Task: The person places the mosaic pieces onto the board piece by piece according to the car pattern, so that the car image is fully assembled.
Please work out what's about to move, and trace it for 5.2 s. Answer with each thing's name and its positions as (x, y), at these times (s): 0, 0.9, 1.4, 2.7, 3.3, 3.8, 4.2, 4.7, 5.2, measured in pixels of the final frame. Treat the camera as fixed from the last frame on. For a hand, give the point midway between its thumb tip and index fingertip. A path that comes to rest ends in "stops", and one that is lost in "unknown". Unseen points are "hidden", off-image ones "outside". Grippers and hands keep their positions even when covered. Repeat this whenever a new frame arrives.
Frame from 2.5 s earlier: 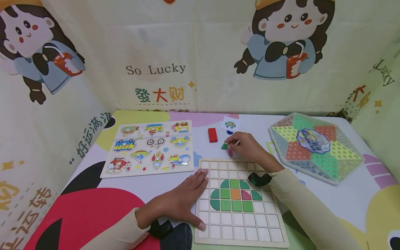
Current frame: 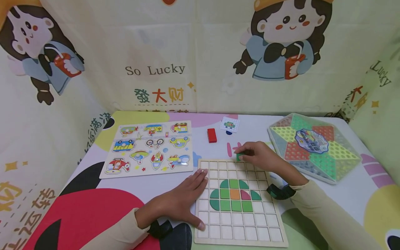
green quarter-circle mosaic piece: (238, 157) (247, 176) (253, 188) (256, 206) stops
right hand: (239, 157) (249, 176) (253, 189) (255, 208) (255, 201) (257, 179) (261, 161) (262, 153) (258, 154)

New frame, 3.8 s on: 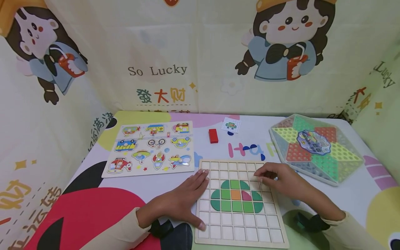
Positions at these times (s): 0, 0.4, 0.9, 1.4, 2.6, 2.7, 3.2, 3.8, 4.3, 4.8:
blue semicircle mosaic piece: (262, 157) (262, 157) (262, 157) (260, 155) (254, 162) (254, 163) (252, 174) (247, 194) (249, 212) (247, 217)
right hand: (258, 180) (263, 162) (263, 154) (260, 155) (256, 163) (256, 165) (253, 176) (248, 197) (250, 217) (248, 221)

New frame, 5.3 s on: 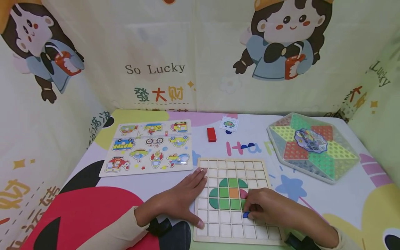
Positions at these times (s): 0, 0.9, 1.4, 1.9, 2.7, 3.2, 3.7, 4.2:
right hand: (246, 219) (245, 207) (252, 173) (254, 156) (253, 145) (251, 144) stops

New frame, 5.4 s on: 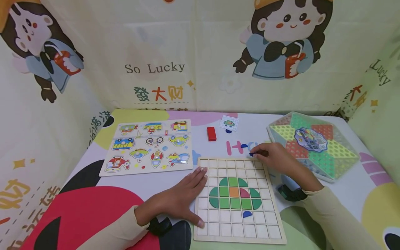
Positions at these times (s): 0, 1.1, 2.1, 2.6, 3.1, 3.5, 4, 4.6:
blue semicircle mosaic piece: (251, 154) (250, 183) (248, 219) stops
right hand: (254, 156) (252, 185) (250, 223) (248, 222) (247, 221) (245, 200) (246, 169) (246, 152)

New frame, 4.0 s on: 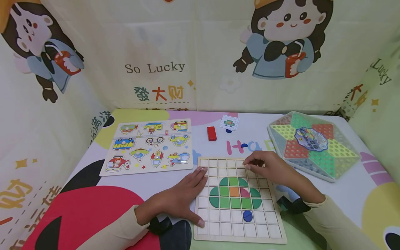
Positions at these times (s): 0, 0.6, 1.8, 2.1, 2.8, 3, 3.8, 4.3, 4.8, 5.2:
blue semicircle mosaic piece: (244, 145) (244, 145) (242, 145) (242, 145) (242, 146) (241, 146) (239, 149) (238, 150) (237, 151) (234, 156)
right hand: (246, 169) (247, 152) (243, 145) (244, 147) (243, 147) (243, 146) (238, 149) (235, 154) (234, 153) (232, 159)

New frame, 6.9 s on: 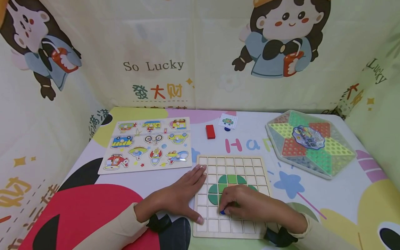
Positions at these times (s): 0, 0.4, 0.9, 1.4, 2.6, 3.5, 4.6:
blue semicircle mosaic piece: (227, 129) (227, 129) (227, 129) (227, 129) (226, 128) (228, 132) (222, 195)
right hand: (221, 216) (221, 218) (223, 186) (229, 146) (226, 129) (229, 133) (221, 197)

